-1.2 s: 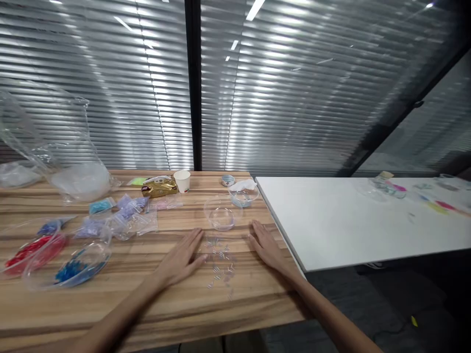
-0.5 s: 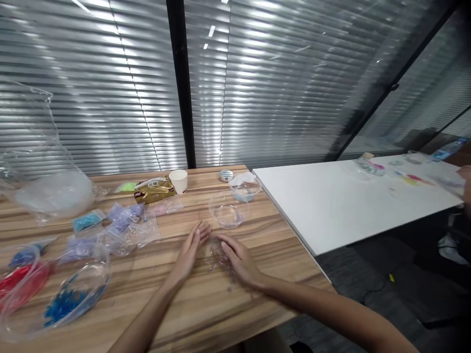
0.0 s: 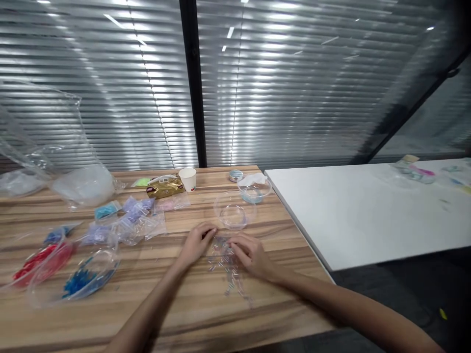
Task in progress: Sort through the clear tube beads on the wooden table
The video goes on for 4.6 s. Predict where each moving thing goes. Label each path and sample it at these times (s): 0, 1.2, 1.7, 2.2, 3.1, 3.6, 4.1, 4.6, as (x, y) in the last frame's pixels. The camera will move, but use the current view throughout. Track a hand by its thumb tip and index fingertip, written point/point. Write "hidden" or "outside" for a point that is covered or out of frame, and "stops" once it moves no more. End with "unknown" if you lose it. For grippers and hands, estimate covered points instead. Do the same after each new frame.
left hand: (217, 230)/(220, 232) (216, 245)/(215, 250) (217, 241)/(219, 243) (218, 237)/(218, 237) (217, 238)/(219, 239) (219, 242)/(219, 243) (220, 246)/(220, 246) (217, 239)/(220, 240)
right hand: (234, 245)/(228, 247) (234, 255)/(225, 255) (230, 258)/(221, 249) (232, 251)/(223, 247) (232, 249)/(225, 244) (236, 248)/(232, 252) (239, 245)/(235, 248) (240, 241)/(233, 242)

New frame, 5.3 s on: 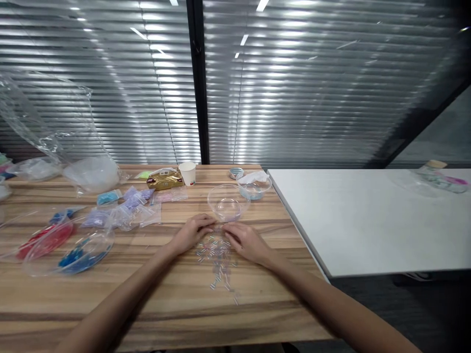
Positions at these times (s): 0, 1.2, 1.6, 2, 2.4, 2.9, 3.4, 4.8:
left hand: (214, 229)/(219, 223) (216, 229)/(220, 233) (216, 229)/(217, 235) stops
right hand: (228, 235)/(220, 230) (227, 242)/(216, 240) stops

